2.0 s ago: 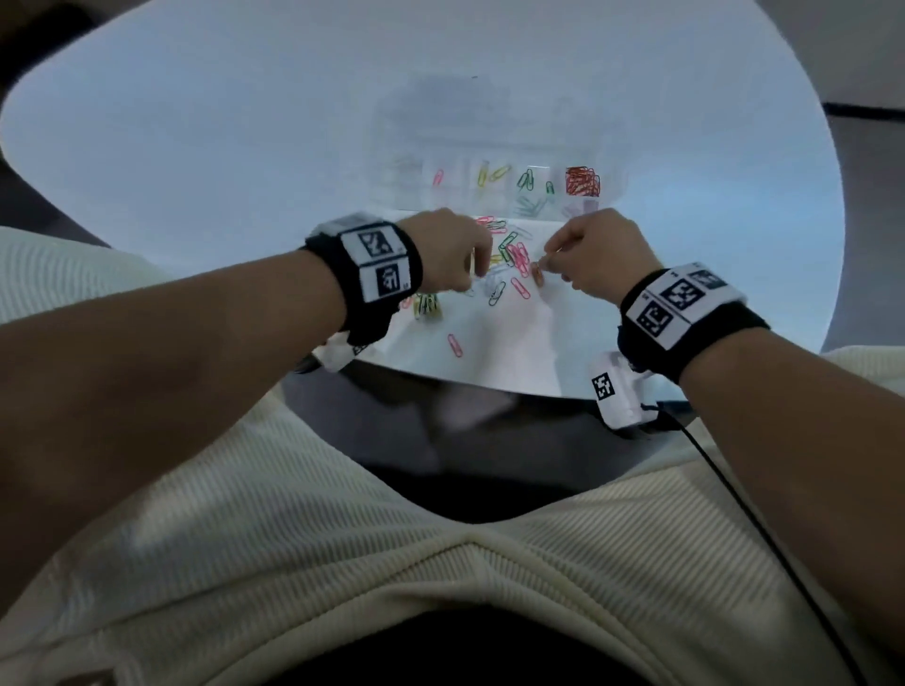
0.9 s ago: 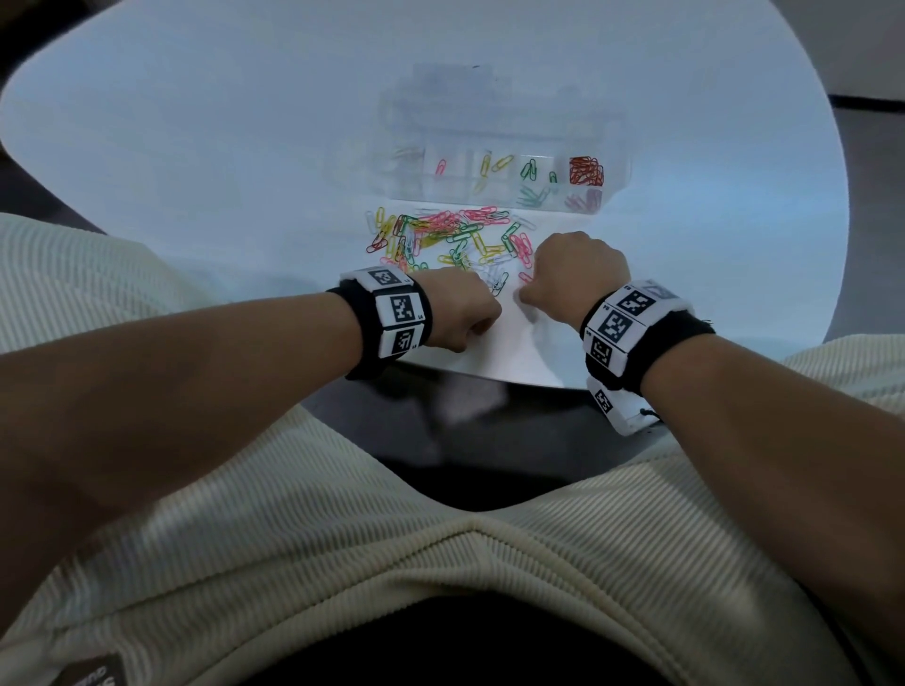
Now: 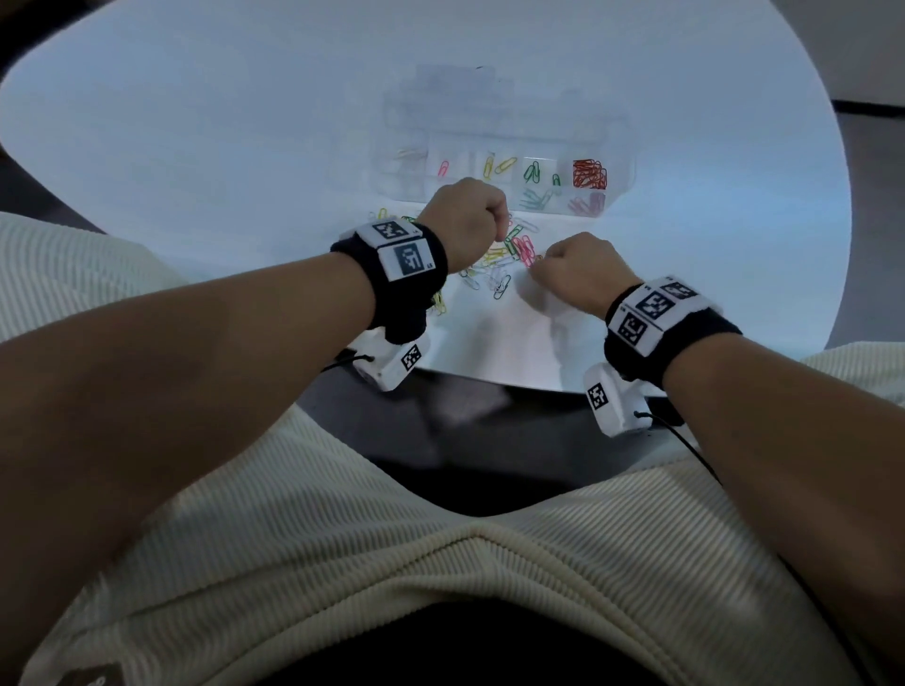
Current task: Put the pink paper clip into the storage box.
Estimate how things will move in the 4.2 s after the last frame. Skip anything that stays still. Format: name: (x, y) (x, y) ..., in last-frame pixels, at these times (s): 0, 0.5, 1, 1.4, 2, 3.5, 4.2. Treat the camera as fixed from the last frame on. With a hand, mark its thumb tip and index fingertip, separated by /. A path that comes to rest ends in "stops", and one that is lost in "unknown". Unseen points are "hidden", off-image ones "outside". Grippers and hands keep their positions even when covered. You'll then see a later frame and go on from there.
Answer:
pink paper clip: hidden (532, 247) (524, 261) (521, 268) hidden hidden hidden
left hand: (475, 225)/(501, 240) (515, 241)/(518, 238) (510, 251)/(524, 238) (508, 266)/(505, 260) (481, 170)/(470, 184) (430, 94)/(428, 105) (499, 253)/(508, 247)
right hand: (539, 274)/(552, 291) (547, 248)/(532, 241) (535, 253)/(527, 249) (529, 270)/(532, 267) (568, 222)/(578, 229) (505, 145)/(504, 135) (552, 261)/(548, 259)

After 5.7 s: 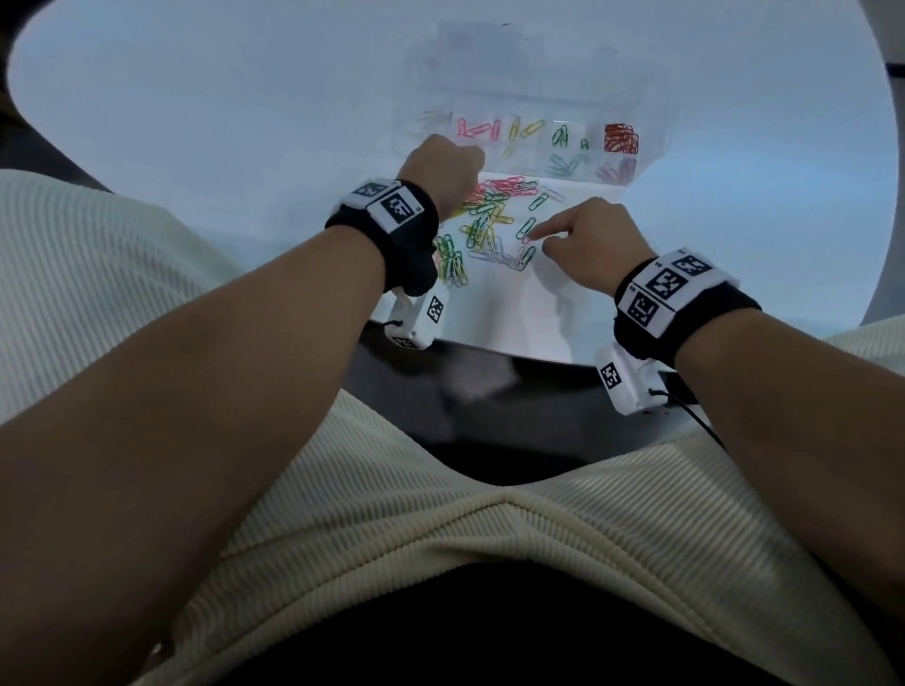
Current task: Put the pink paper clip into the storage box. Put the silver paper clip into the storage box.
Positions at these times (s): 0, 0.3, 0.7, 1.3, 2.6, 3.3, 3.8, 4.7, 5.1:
pink paper clip: (527, 239) (551, 256) (547, 247) (548, 250) hidden (570, 201) (537, 191) hidden hidden
left hand: (466, 161)/(467, 175) (497, 192)/(494, 208) (439, 269)/(425, 259) (439, 249)/(428, 226) (453, 217)/(446, 228) (465, 128)/(449, 130) (449, 35)/(407, 23) (458, 114)/(483, 119) (500, 193)/(510, 187)
right hand: (549, 237)/(528, 233) (558, 253)/(552, 251) (547, 248)/(556, 247) (547, 250)/(564, 251) (570, 212)/(562, 239) (558, 190)/(578, 182) (521, 181)/(523, 168) (609, 88)/(595, 109) (564, 238)/(555, 232)

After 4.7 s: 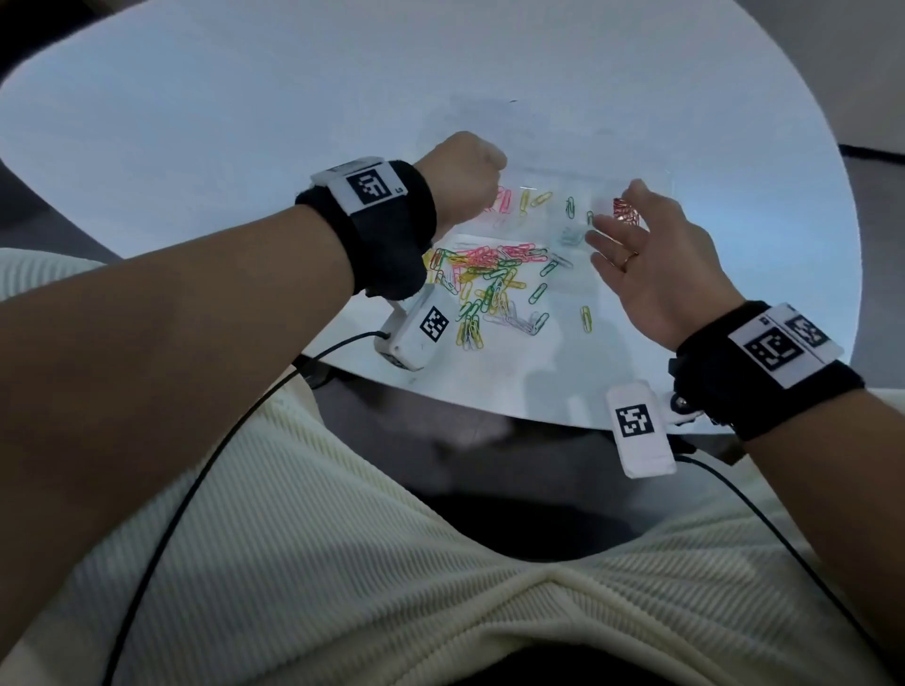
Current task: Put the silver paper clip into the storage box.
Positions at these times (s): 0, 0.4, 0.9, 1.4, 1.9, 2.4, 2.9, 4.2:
green paper clip: (537, 324) (537, 324) (546, 336) (546, 335) (546, 335) (551, 352) hidden hidden
left hand: (483, 191)/(509, 198) (524, 268)/(533, 262) (542, 289)/(534, 286) (536, 292)/(546, 297) (468, 272)/(462, 287) (462, 304)/(473, 297) (474, 305)/(472, 287) (545, 228)/(558, 236)
right hand: (633, 182)/(613, 194) (580, 308)/(571, 302) (556, 345)/(556, 340) (544, 348)/(570, 341) (545, 341)/(553, 339) (541, 363)/(567, 351) (596, 301)/(598, 298) (613, 249)/(631, 263)

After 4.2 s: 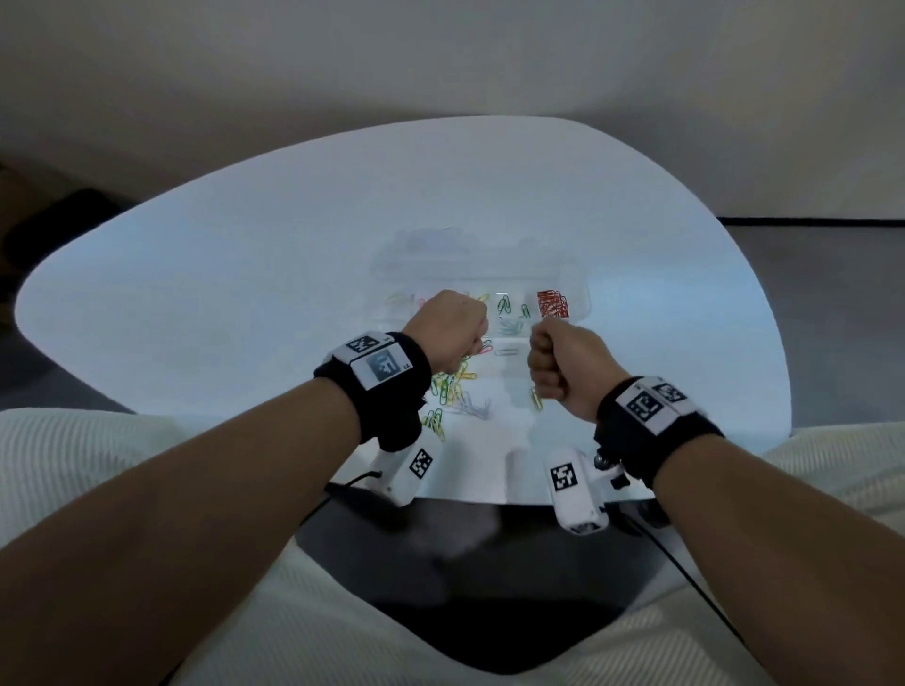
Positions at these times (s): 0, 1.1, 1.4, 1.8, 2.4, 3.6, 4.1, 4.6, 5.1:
yellow paper clip: (536, 399) (536, 399) hidden hidden hidden hidden hidden (549, 373) hidden
left hand: (467, 327)/(474, 333) (519, 291)/(530, 276) (450, 377)/(454, 378) (433, 412)/(445, 402) (447, 432)/(421, 416) (449, 406)/(451, 394) (443, 401)/(457, 396) (438, 362)/(446, 374) (453, 357)/(463, 359)
right hand: (534, 335)/(547, 345) (561, 327)/(554, 332) (531, 395)/(535, 389) (534, 412)/(537, 399) (480, 373)/(485, 387) (497, 410)/(511, 408) (527, 413)/(541, 423) (540, 373)/(549, 379) (457, 374)/(490, 396)

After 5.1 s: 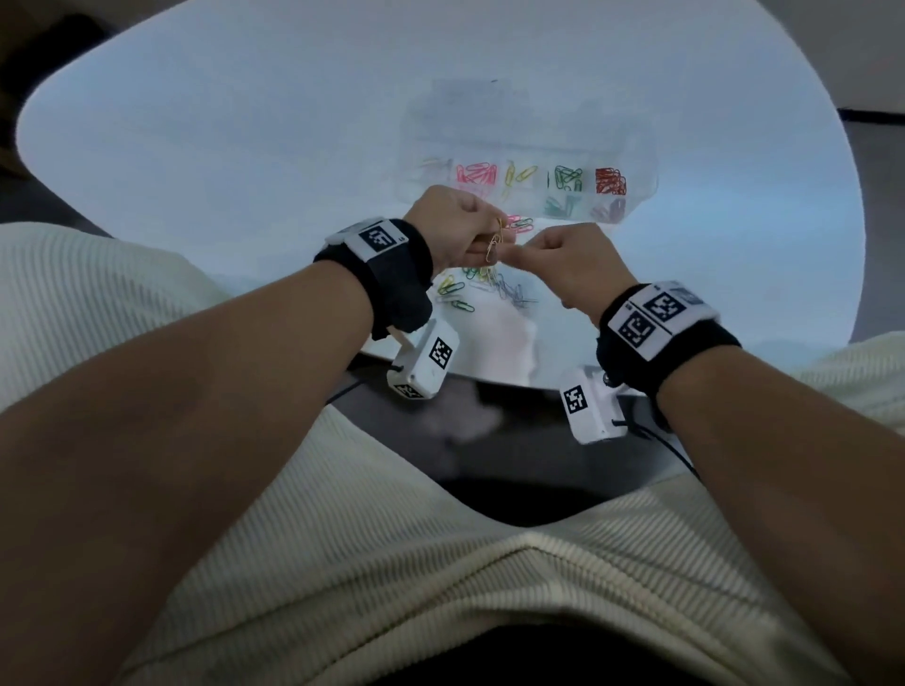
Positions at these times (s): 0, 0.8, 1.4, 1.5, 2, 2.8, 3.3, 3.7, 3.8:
yellow paper clip: hidden hidden (528, 276) (529, 275) hidden hidden (570, 230) hidden hidden
left hand: (493, 226)/(504, 229) (469, 208)/(466, 228) (480, 258)/(484, 256) (484, 257)/(487, 250) (476, 256)/(476, 256) (517, 204)/(511, 201) (496, 197)/(487, 198) (504, 192)/(512, 205) (510, 183)/(503, 195)
right hand: (497, 242)/(528, 273) (527, 263)/(497, 243) (537, 266)/(522, 253) (532, 274)/(523, 263) (529, 291)/(541, 293) (561, 229)/(575, 233) (558, 213)/(562, 219) (515, 196)/(521, 217) (513, 192)/(519, 214)

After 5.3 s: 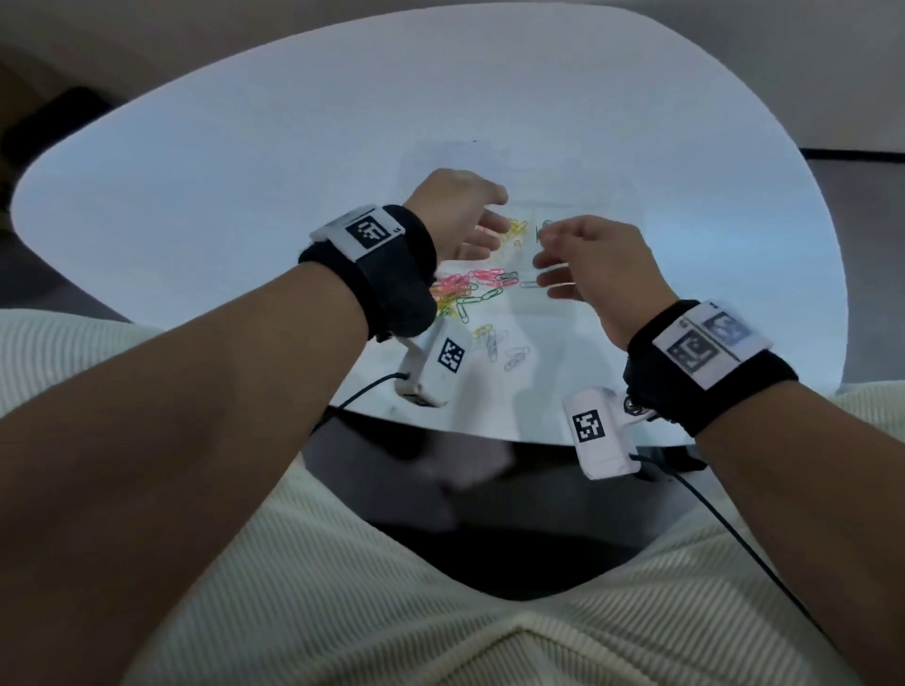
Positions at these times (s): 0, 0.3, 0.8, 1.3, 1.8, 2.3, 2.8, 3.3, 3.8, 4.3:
left hand: (499, 190)/(503, 202) (442, 315)/(452, 318) (440, 334)/(422, 328) (441, 342)/(440, 329) (440, 329)/(443, 315) (405, 307)/(406, 314) (424, 316)/(438, 314) (431, 318)/(431, 309) (429, 323)/(431, 318) (435, 267)/(430, 288)
right hand: (545, 240)/(536, 240) (507, 330)/(488, 323) (496, 331)/(493, 326) (516, 342)/(548, 333) (554, 317)/(554, 323) (494, 326)/(479, 328) (479, 338)/(475, 334) (472, 330)/(476, 326) (486, 326)/(488, 321) (482, 340)/(508, 332)

